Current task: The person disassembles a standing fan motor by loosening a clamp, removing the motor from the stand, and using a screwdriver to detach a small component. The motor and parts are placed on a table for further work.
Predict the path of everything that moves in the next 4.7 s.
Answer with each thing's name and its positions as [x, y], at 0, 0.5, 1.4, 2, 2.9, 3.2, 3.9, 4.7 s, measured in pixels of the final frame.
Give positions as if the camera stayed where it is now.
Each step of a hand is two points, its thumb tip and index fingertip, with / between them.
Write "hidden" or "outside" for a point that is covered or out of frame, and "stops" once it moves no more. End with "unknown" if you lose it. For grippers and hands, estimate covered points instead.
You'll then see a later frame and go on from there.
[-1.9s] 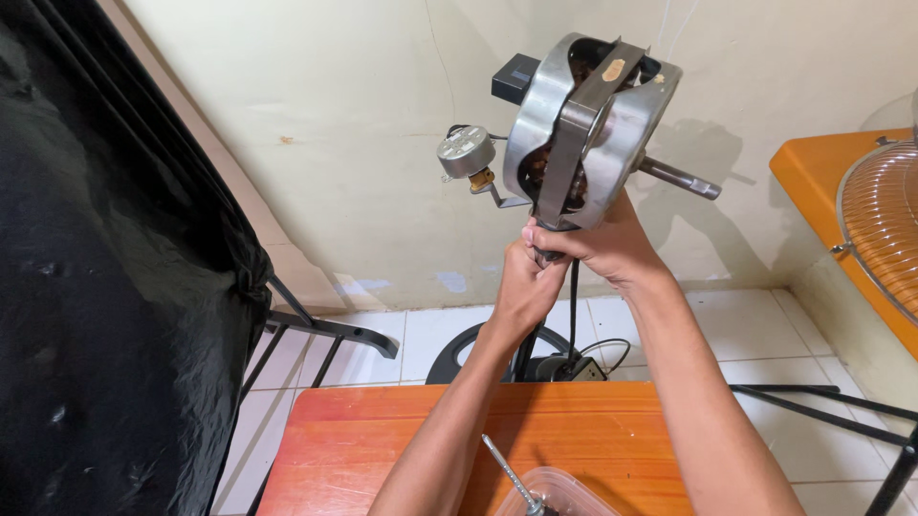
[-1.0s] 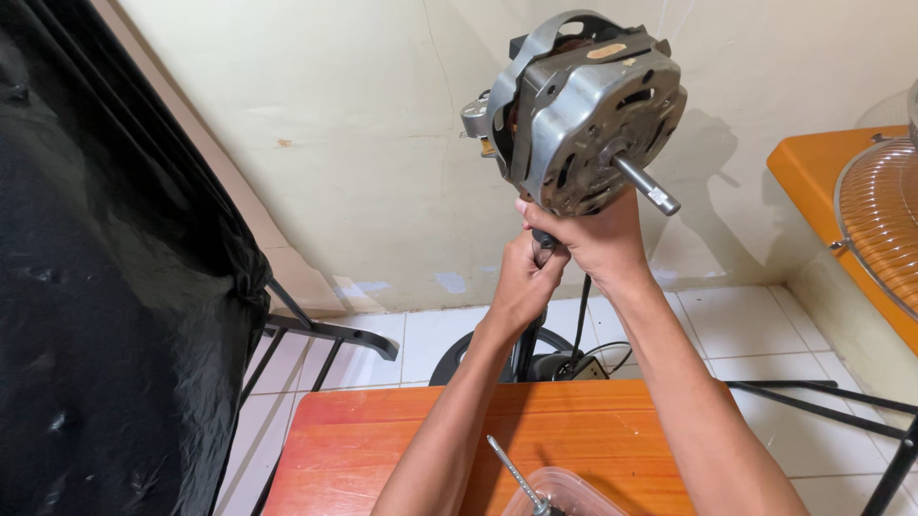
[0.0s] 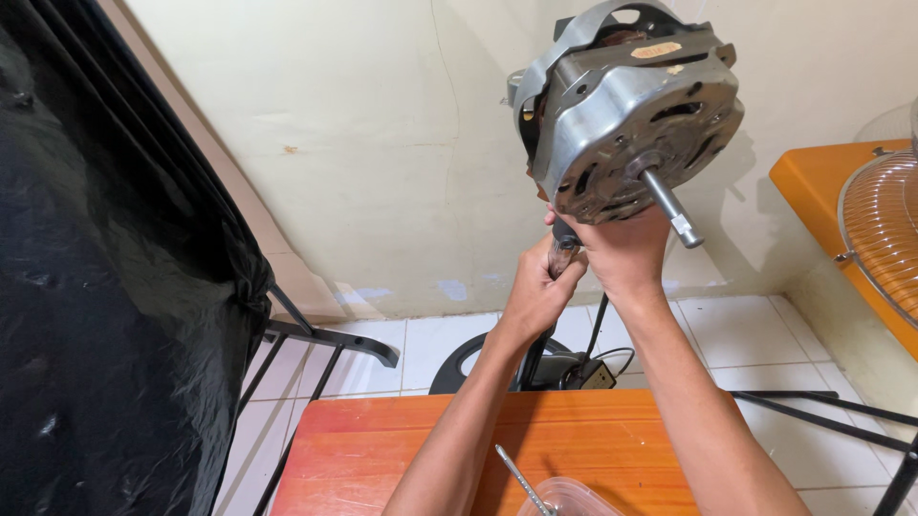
metal fan motor assembly: [628, 118] [667, 112] [621, 143] [557, 178] [568, 198] [608, 195] [659, 346] [664, 401]
black and chrome fan stand: [542, 338] [538, 333] [501, 312] [508, 317] stops
left hand: [581, 261]/[583, 255] [582, 251]/[568, 263] [520, 235]/[509, 235] [500, 176]/[454, 90] [584, 198]/[558, 114] [628, 210]/[603, 112] [651, 291]/[609, 275] [646, 351]/[629, 337]
right hand: [557, 201]/[572, 183] [581, 201]/[595, 183] [590, 199]/[609, 173] [558, 214]/[559, 197] [601, 247]/[611, 235] [632, 237]/[648, 225] [705, 410]/[725, 388] [737, 481]/[765, 463]

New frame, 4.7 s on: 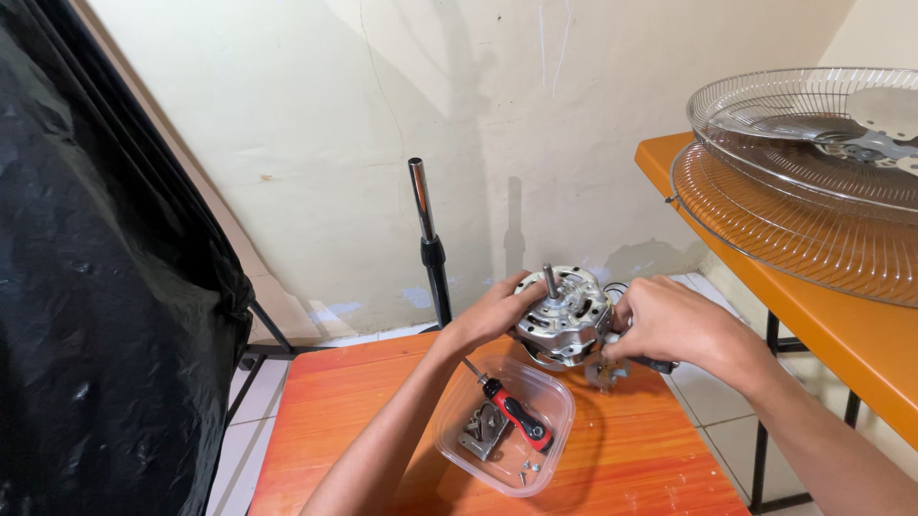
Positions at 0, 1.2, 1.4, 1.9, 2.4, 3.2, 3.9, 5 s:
metal fan motor assembly: [564, 317] [594, 331] [594, 341] [589, 350] [577, 343] [572, 339] [568, 337] [553, 349]
clear plastic container of parts: [505, 427] [505, 427] [505, 427] [505, 427] [495, 406] [456, 399] [412, 390] [403, 421]
left hand: [546, 282]/[544, 284] [595, 329]/[574, 279] [581, 357]/[571, 291] [555, 365]/[562, 295] [488, 348]/[489, 338] [439, 333]/[427, 333] [395, 313]/[398, 301] [545, 352]/[554, 281]
right hand: [609, 355]/[630, 343] [620, 326]/[605, 325] [607, 350]/[606, 318] [606, 382]/[619, 320] [582, 375]/[619, 316] [593, 405]/[624, 325] [582, 400]/[617, 331] [602, 381]/[588, 347]

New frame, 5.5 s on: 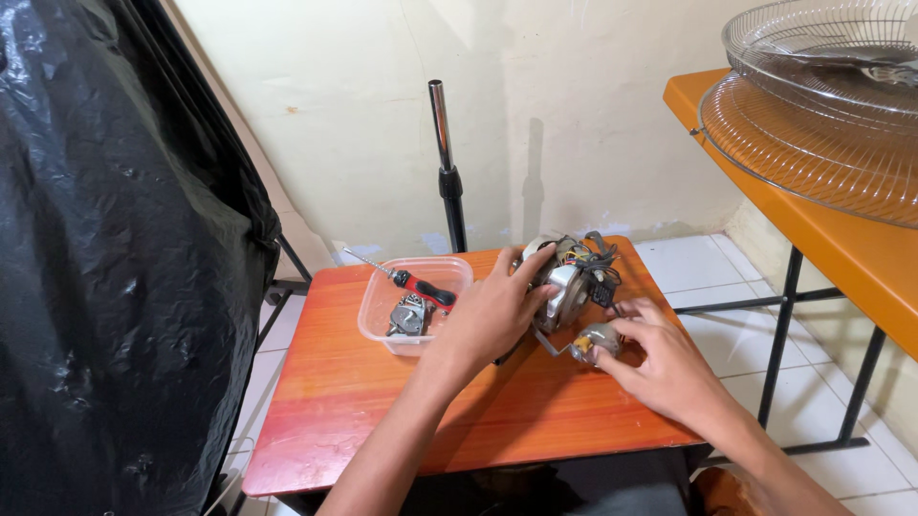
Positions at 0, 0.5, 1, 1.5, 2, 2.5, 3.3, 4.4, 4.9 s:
red and black screwdriver: [409, 282] [409, 282] [409, 282] [413, 277] [418, 269] [426, 257] [527, 323] [524, 353] [529, 354]
left hand: [548, 293]/[544, 249] [533, 273]/[537, 245] [407, 238]/[431, 220] [439, 271]/[413, 289] [433, 274]/[425, 290] [430, 248]/[428, 273] [518, 337]/[533, 302] [514, 366]/[529, 333] [517, 368]/[533, 332]
right hand: [596, 353]/[601, 333] [612, 318]/[610, 315] [611, 308]/[594, 320] [619, 308]/[599, 314] [607, 336]/[602, 298] [599, 339]/[589, 296] [609, 319]/[614, 275] stops

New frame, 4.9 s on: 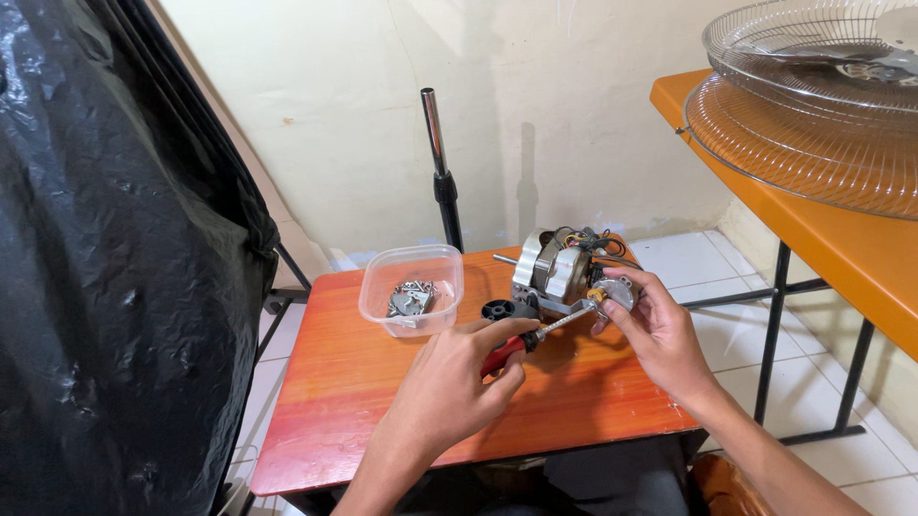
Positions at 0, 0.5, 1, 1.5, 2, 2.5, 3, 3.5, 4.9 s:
metal fan motor assembly: [558, 271] [558, 270] [558, 270] [562, 267] [562, 263] [564, 264] [565, 258] [580, 260] [565, 264]
red and black screwdriver: [525, 343] [528, 342] [539, 333] [560, 329] [559, 337] [585, 321] [608, 299] [587, 273] [574, 316]
left hand: [516, 361]/[531, 326] [518, 367]/[535, 327] [538, 334]/[540, 323] [533, 363]/[556, 320] [556, 333]/[562, 331] [587, 356]/[589, 333] [628, 314]/[628, 268] [604, 283]/[579, 262] [576, 311]/[545, 304]
right hand: [607, 308]/[605, 274] [608, 310]/[605, 273] [606, 310]/[603, 278] [615, 304]/[606, 274] [626, 300]/[617, 270] [627, 301]/[620, 270] stops

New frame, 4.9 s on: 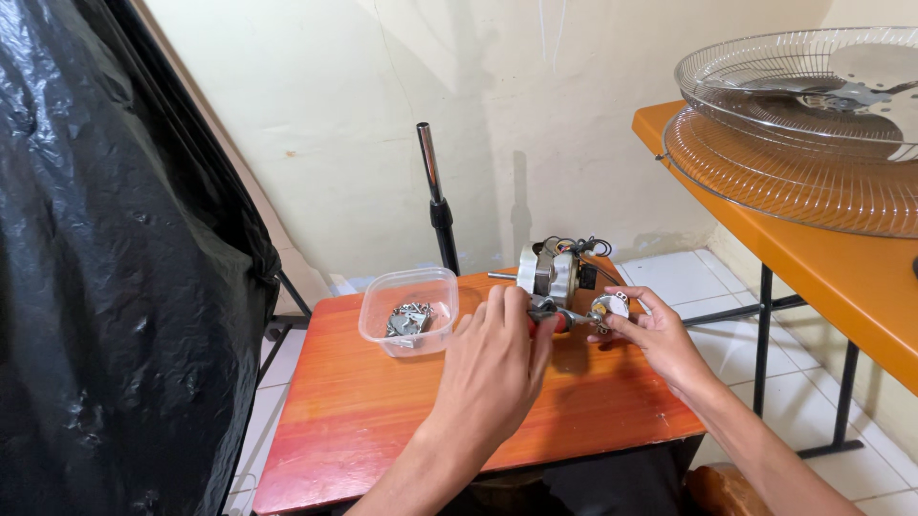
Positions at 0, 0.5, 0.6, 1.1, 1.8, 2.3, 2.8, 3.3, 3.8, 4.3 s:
red and black screwdriver: [555, 322] [581, 342] [580, 342] [584, 336] [559, 353] [544, 364] [474, 352] [463, 357] [466, 357] [473, 362]
left hand: [556, 317]/[527, 312] [589, 363]/[562, 360] [588, 363]/[559, 363] [558, 385]/[576, 371] [595, 353]/[574, 332] [536, 396]/[529, 374] [461, 367]/[454, 343] [463, 372]/[455, 351] [458, 376]/[449, 348] [465, 366]/[463, 368]
right hand: [610, 317]/[605, 290] [610, 317]/[607, 291] [609, 317]/[606, 291] [608, 319]/[602, 294] [593, 336]/[592, 314] [581, 340]/[578, 311] [546, 349]/[554, 324] [537, 349]/[539, 332] [542, 356]/[537, 329] [546, 354]/[540, 329]

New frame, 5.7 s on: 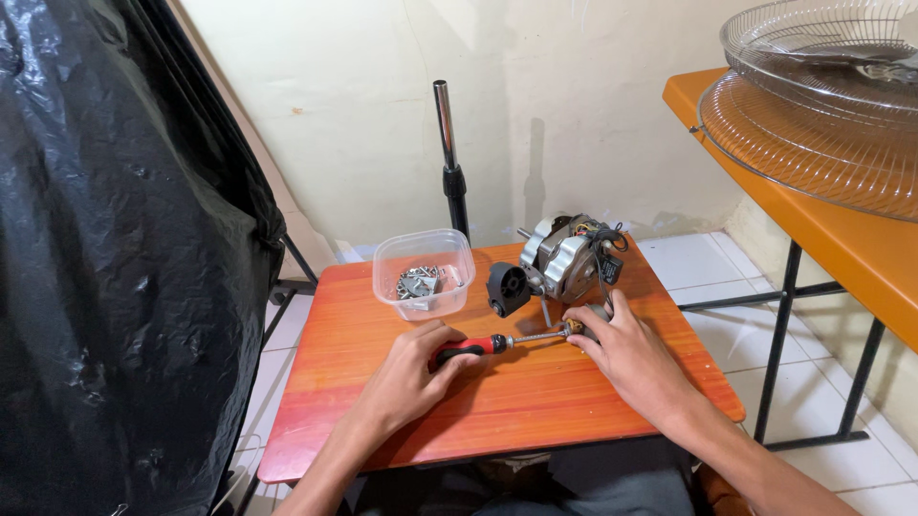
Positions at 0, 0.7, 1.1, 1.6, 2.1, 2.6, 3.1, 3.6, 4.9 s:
left hand: [473, 357]/[459, 342] [476, 361]/[470, 341] [491, 372]/[468, 342] [475, 352]/[465, 347] [483, 356]/[472, 343] [471, 352]/[459, 329] [473, 349]/[469, 345] [475, 354]/[476, 328] [478, 362]/[471, 335]

